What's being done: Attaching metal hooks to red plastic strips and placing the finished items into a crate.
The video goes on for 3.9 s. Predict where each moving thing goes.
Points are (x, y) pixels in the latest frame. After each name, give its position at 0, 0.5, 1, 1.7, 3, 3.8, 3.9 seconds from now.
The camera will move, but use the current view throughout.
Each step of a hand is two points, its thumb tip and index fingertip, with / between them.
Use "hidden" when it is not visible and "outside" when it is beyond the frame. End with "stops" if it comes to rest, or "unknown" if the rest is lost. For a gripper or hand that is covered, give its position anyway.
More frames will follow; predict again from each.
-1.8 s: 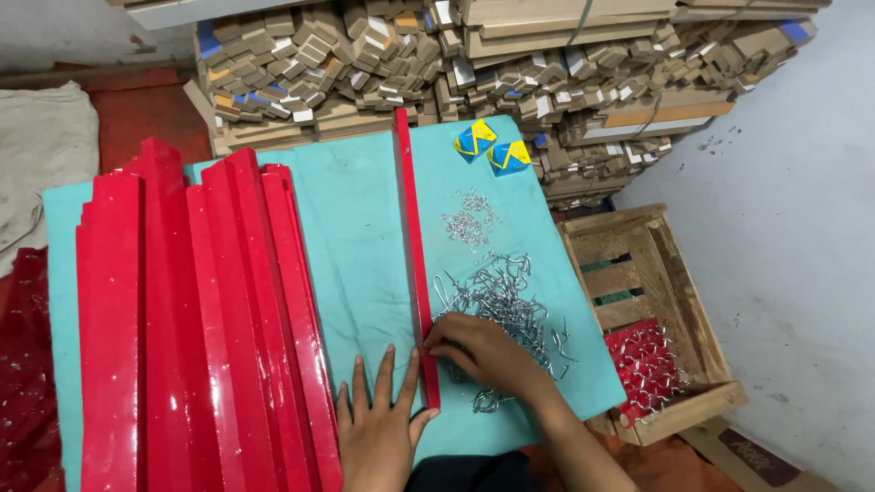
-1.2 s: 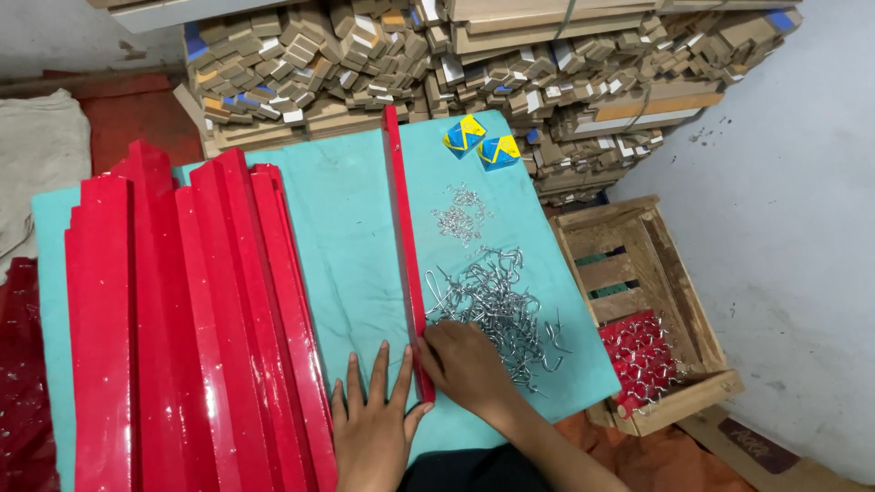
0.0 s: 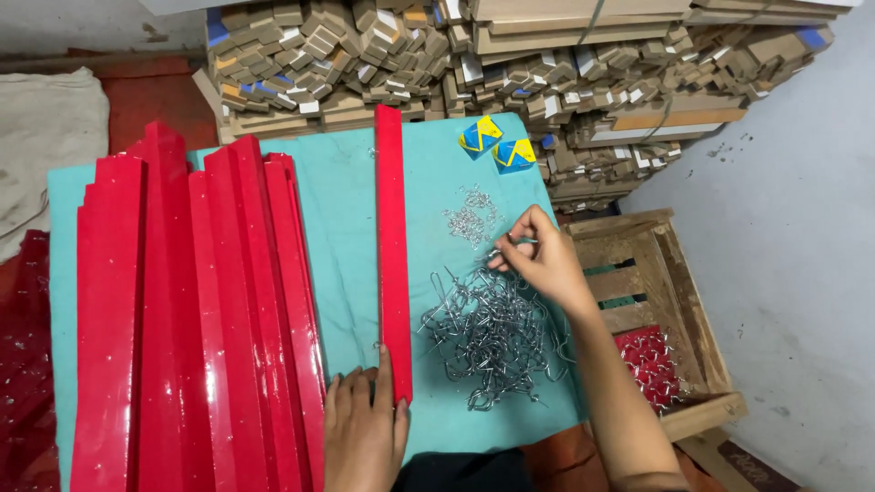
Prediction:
metal hook: (503, 253) (411, 241) (393, 228) (390, 235) stops
left hand: (404, 403)/(383, 348) (415, 412)/(393, 357) (415, 409)/(395, 361) (413, 409)/(393, 359) (413, 410)/(392, 359) (394, 395)/(403, 384) (387, 399)/(406, 387)
right hand: (496, 244)/(517, 244) (411, 246)/(410, 238) (401, 239)/(410, 239) (398, 243)/(402, 241) (457, 287)/(463, 286) (411, 377)/(407, 374) (412, 391)/(401, 364)

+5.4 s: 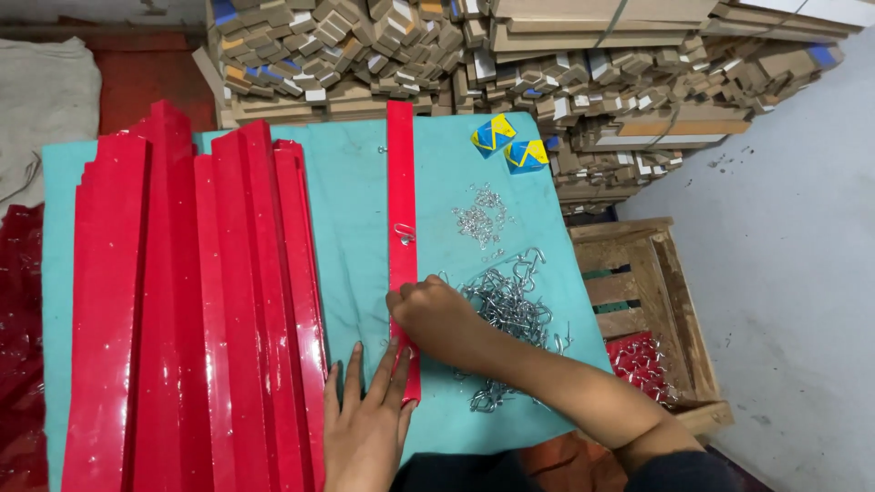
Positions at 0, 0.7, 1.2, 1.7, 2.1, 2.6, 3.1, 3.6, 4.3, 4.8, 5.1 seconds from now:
metal hook: hidden (545, 255) (444, 389) (423, 403) (426, 380) (407, 387) stops
metal hook: hidden hidden hidden hidden hidden hidden hidden (494, 273) (458, 333) (446, 195) (419, 168)
left hand: (414, 400)/(404, 352) (409, 395)/(402, 354) (446, 408)/(428, 358) (430, 403)/(440, 399) (378, 415)/(403, 374) (397, 420)/(399, 384) (406, 419)/(394, 375) (405, 400)/(385, 342) (427, 372)/(439, 369) (431, 387)/(431, 339) (410, 400)/(430, 369)
right hand: (416, 310)/(411, 317) (555, 263)/(551, 259) (460, 392)/(463, 393) (438, 418)/(431, 401) (432, 381)/(437, 383) (417, 397)/(415, 388) (416, 400)/(423, 375) (495, 282)/(490, 269) (452, 339)/(453, 337) (443, 197)/(444, 198) (425, 160)/(424, 163)

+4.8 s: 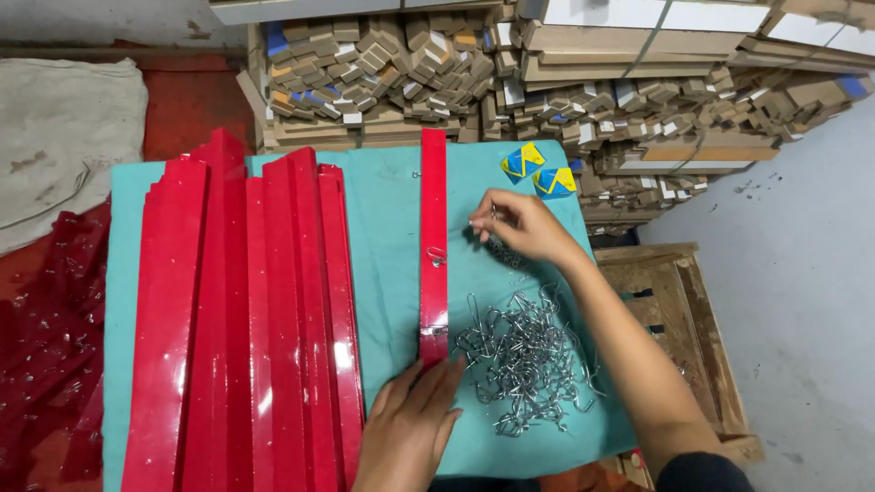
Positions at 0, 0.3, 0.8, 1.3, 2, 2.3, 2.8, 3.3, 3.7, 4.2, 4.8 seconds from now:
metal hook: (479, 223) (452, 195) (450, 190) (422, 183) (439, 202) stops
metal hook: hidden hidden hidden hidden hidden (517, 297) (508, 268) (467, 159) (457, 150) (444, 141) (433, 141)
left hand: (459, 410)/(461, 362) (436, 420)/(456, 391) (433, 421)/(456, 394) (435, 421)/(451, 394) (430, 437)/(455, 409) (448, 429)/(452, 400) (446, 430)/(446, 396) (446, 442)/(446, 385) (446, 443)/(445, 383) (448, 437)/(446, 382) (453, 427)/(439, 363)
right hand: (476, 225)/(477, 225) (458, 187)/(457, 191) (452, 189)/(457, 193) (450, 192)/(439, 198) (532, 290)/(524, 296) (517, 306)/(523, 301) (518, 273)/(500, 263) (462, 160)/(462, 153) (454, 147)/(453, 149) (452, 142)/(449, 143) (441, 149)/(440, 155)

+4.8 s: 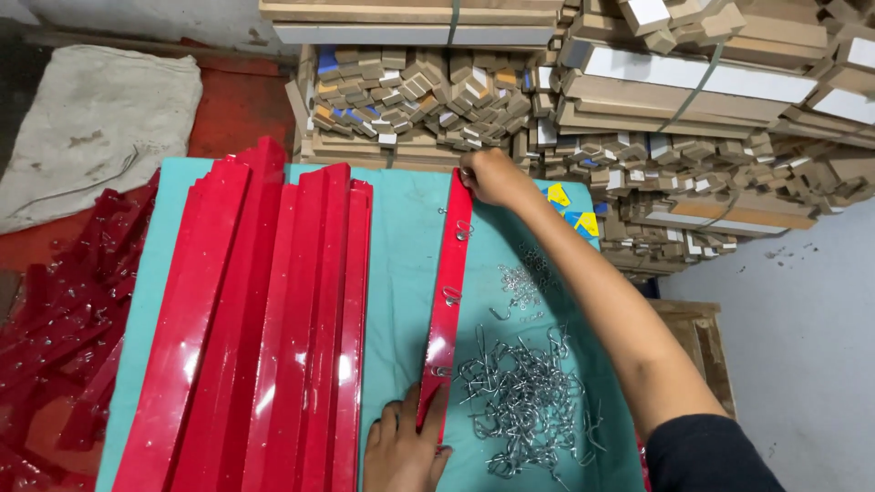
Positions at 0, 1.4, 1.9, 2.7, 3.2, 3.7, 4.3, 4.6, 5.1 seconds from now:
red plastic strip: (447, 306) (504, 308) (591, 364) (795, 486) (797, 443) (681, 405) (680, 413) (680, 412) (665, 410)
metal hook: (451, 297) (500, 306) (592, 360) (801, 486) (796, 440) (676, 404) (672, 412) (682, 411) (671, 412)
metal hook: (442, 372) (455, 387) (515, 433) outside (750, 450) (705, 433) (665, 418) (649, 412) (637, 416)
metal hook: (462, 230) (551, 237) (666, 307) outside (842, 438) (709, 403) (708, 413) (717, 413) (705, 411)
metal hook: (465, 171) (606, 180) (752, 278) outside (870, 436) (724, 401) (725, 413) (734, 413) (720, 409)
left hand: (446, 457)/(441, 389) (435, 464)/(433, 384) (486, 484)/(520, 439) outside (720, 473)/(759, 442) (636, 423)/(655, 408) (629, 421)/(651, 403) (646, 413)/(638, 383) (625, 401)/(627, 398)
right hand: (471, 179)/(470, 184) (550, 214)/(570, 203) (637, 313)/(647, 288) (819, 477)/(822, 452) (768, 456)/(752, 448) (654, 435)/(660, 420) (663, 439)/(658, 437) (663, 440)/(658, 437) (667, 434)/(659, 422)

